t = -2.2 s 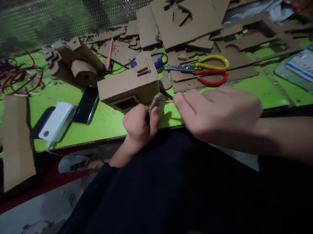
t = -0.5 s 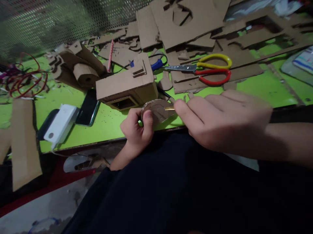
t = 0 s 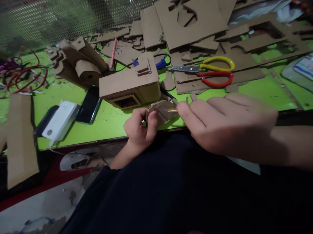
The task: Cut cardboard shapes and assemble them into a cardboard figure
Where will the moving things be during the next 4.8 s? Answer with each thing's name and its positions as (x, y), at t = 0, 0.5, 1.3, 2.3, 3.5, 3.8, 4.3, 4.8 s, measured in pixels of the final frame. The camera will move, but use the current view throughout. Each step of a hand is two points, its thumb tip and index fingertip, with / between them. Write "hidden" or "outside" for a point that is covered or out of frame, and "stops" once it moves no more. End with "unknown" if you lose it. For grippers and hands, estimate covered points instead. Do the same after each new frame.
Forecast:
left hand: (154, 113)/(151, 115) (156, 115)/(153, 117) (158, 113)/(152, 115) (154, 112)/(152, 113) (158, 114)/(152, 113) (158, 114)/(153, 114) (164, 117)/(158, 117) (160, 114)/(157, 116)
right hand: (182, 107)/(194, 118) (179, 110)/(186, 112) (182, 106)/(190, 112) (175, 113)/(181, 107) (175, 115)/(182, 109) (175, 115)/(181, 109) (173, 111)/(180, 116) (171, 110)/(175, 113)

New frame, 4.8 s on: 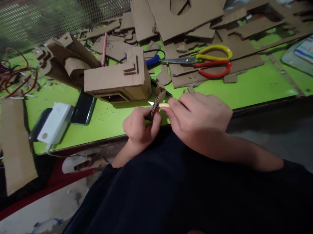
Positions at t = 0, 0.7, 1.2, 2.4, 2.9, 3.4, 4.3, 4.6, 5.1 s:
craft knife with gold collar: (165, 105) (167, 108) (173, 110) (162, 103) (174, 103) (174, 102) (166, 97) (166, 101) (166, 113)
rounded cardboard piece with folded end: (158, 102) (160, 99) (165, 99) (157, 98) (162, 97) (163, 96) (162, 92) (156, 84) (158, 94)
left hand: (156, 110)/(154, 111) (157, 111)/(153, 118) (159, 110)/(153, 120) (155, 109)/(149, 121) (157, 109)/(151, 119) (158, 104)/(156, 105) (159, 107)/(155, 106) (155, 105)/(150, 104) (156, 108)/(154, 109)
right hand: (167, 105)/(172, 108) (172, 109)/(177, 113) (178, 109)/(183, 115) (169, 101)/(167, 107) (180, 103)/(183, 112) (178, 100)/(180, 109) (174, 95)/(171, 100) (176, 101)/(171, 107) (171, 117)/(166, 117)

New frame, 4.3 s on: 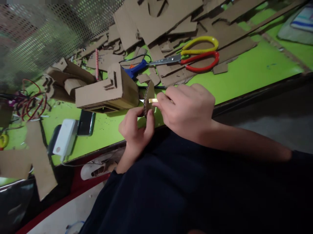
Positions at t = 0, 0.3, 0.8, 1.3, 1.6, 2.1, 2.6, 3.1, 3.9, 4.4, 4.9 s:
craft knife with gold collar: (154, 100) (153, 105) (160, 115) (159, 115) (163, 117) (169, 118) (166, 119) (165, 120) (161, 118) (157, 116) (156, 115)
rounded cardboard piece with folded end: (149, 96) (141, 90) (148, 98) (149, 101) (150, 101) (145, 99) (148, 98) (149, 99) (149, 100) stops
left hand: (148, 111)/(145, 111) (144, 110)/(139, 110) (148, 112)/(146, 113) (151, 112)/(148, 117) (152, 113)/(151, 118) (145, 112)/(143, 121) (147, 112)/(147, 114) (148, 113)/(146, 113) (149, 116)/(148, 118) stops
right hand: (159, 98)/(161, 102) (161, 104)/(161, 109) (164, 118)/(161, 118) (161, 117)/(162, 125) (165, 120)/(163, 123) (169, 122)/(169, 124) (166, 120)/(158, 117) (166, 122)/(161, 124) (167, 124)/(160, 121) (165, 126)/(163, 126) (163, 124)/(161, 126)

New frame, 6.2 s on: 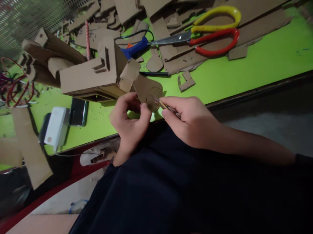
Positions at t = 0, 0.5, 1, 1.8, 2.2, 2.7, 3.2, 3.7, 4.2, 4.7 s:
craft knife with gold collar: (164, 106) (162, 108) (161, 107) (161, 105) (161, 103) (158, 104) (155, 104) (155, 107) (159, 114) (161, 97)
rounded cardboard piece with folded end: (143, 86) (144, 86) (143, 86) (143, 87) (143, 86) (140, 85) (142, 85) (142, 86) (133, 86) (146, 96)
left hand: (143, 102)/(139, 97) (143, 100)/(140, 102) (142, 100)/(139, 103) (147, 104)/(144, 107) (147, 104)/(143, 107) (143, 104)/(142, 106) (141, 102)/(142, 104) (141, 101)/(141, 104) (135, 100)/(132, 103) (135, 99)/(137, 93)

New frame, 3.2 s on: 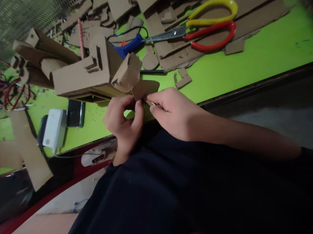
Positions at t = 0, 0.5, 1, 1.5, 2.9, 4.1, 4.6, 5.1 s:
craft knife with gold collar: (151, 103) (151, 106) (155, 113) (157, 96) (158, 106) (157, 104) stops
rounded cardboard piece with folded end: (137, 84) (137, 85) (127, 85) (142, 95) (146, 99) (145, 96) (148, 96) (141, 95)
left hand: (137, 102)/(138, 103) (136, 101)/(137, 104) (130, 100)/(128, 103) (131, 99)/(132, 92) (145, 109)/(141, 96) (143, 108)/(141, 103) (143, 105)/(141, 106) (138, 104)/(135, 106)
right hand: (150, 111)/(154, 116) (150, 110)/(150, 117) (155, 116)/(155, 127) (169, 99)/(158, 93) (171, 108)/(163, 98) (176, 111)/(166, 100) (175, 112)/(168, 102) (173, 109)/(165, 99)

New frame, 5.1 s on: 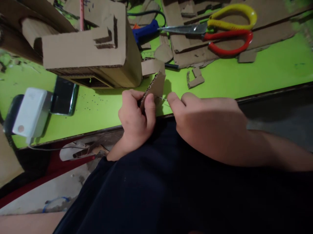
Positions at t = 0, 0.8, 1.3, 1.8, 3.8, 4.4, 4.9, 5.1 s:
craft knife with gold collar: (165, 99) (158, 99) (161, 98) (160, 99) (150, 98) (156, 99) (161, 100) (158, 99)
rounded cardboard piece with folded end: (155, 86) (152, 87) (155, 86) (151, 87) (142, 87) (130, 97) (134, 97) (139, 97)
left hand: (151, 96)/(144, 99) (149, 100)/(142, 103) (156, 98)/(147, 96) (152, 99)/(146, 96) (145, 106)/(138, 110) (147, 103)/(135, 104) (152, 105)/(136, 108) (150, 106)/(138, 112)
right hand: (186, 107)/(175, 96) (173, 110)/(166, 95) (175, 108)/(168, 93) (174, 109)/(166, 95) (162, 108)/(155, 103) (168, 109)/(161, 92) (177, 109)/(166, 96) (171, 110)/(163, 95)

